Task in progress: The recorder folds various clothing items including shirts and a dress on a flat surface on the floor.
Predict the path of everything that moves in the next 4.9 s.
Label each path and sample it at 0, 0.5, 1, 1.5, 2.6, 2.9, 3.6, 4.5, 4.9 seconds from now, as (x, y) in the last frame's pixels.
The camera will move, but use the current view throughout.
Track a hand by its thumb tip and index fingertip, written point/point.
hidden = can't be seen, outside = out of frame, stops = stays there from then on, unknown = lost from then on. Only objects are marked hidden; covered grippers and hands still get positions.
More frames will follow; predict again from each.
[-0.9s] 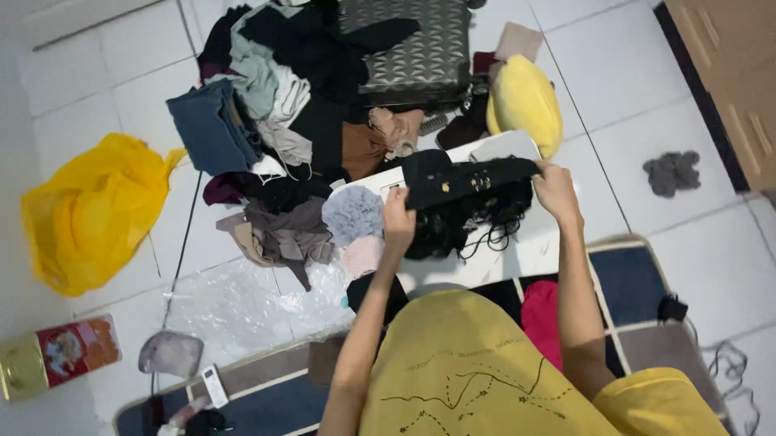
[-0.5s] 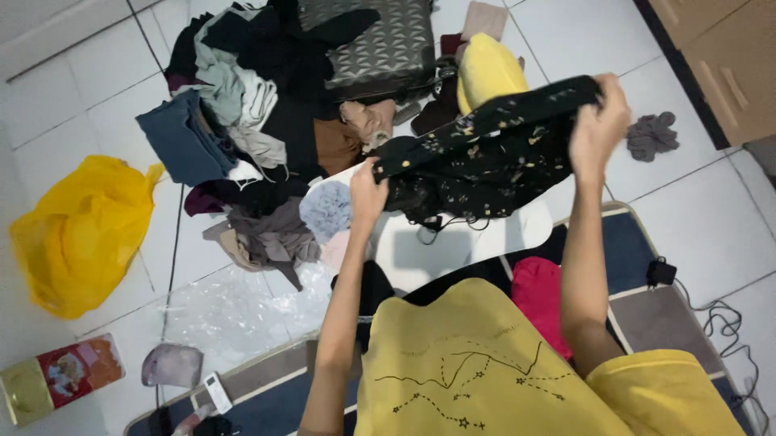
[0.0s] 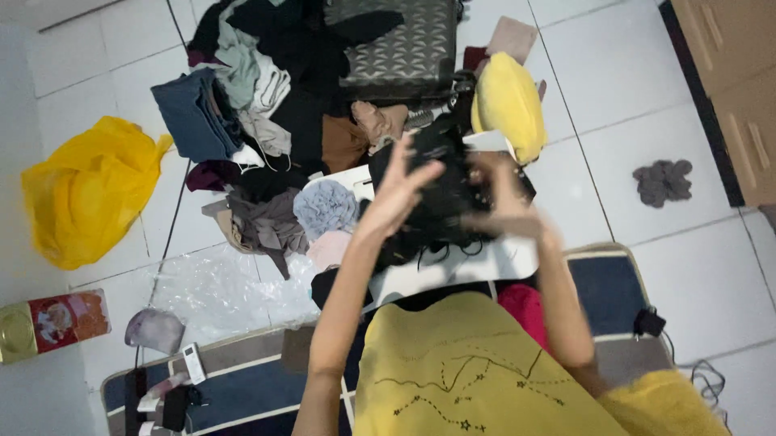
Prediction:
black floral shirt: (443, 194) (473, 165) (471, 179) (469, 186) (470, 183) (465, 200) (462, 196) (540, 104) (640, 74)
left hand: (437, 166)/(424, 131) (419, 217)/(412, 193) (407, 189)/(399, 176) (409, 237)/(408, 223) (396, 203)/(401, 189) (418, 171)/(424, 155) (407, 179)/(408, 151) unknown
right hand: (464, 222)/(475, 154) (522, 149)/(486, 136) (509, 180)/(520, 156) (468, 216)/(473, 214) (463, 232)/(463, 177) (495, 224)/(485, 184) (513, 173)/(509, 155) (650, 94)/(634, 86) outside

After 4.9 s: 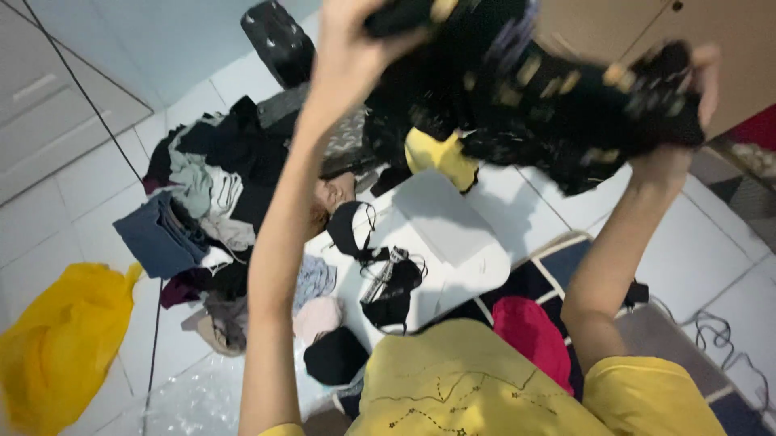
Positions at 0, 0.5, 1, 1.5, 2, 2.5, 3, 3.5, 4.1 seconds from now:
black floral shirt: (521, 97) (417, 228) (409, 234) (408, 244) (397, 241) (371, 250) (373, 253) (356, 264) (374, 253)
right hand: (682, 122)/(664, 87) (404, 319)/(389, 301) (418, 314)/(422, 317) (467, 302)/(453, 302) (518, 225)/(517, 224) (391, 352)/(396, 345) (387, 360)/(389, 362) (294, 236)/(285, 221) (471, 242)/(485, 226)

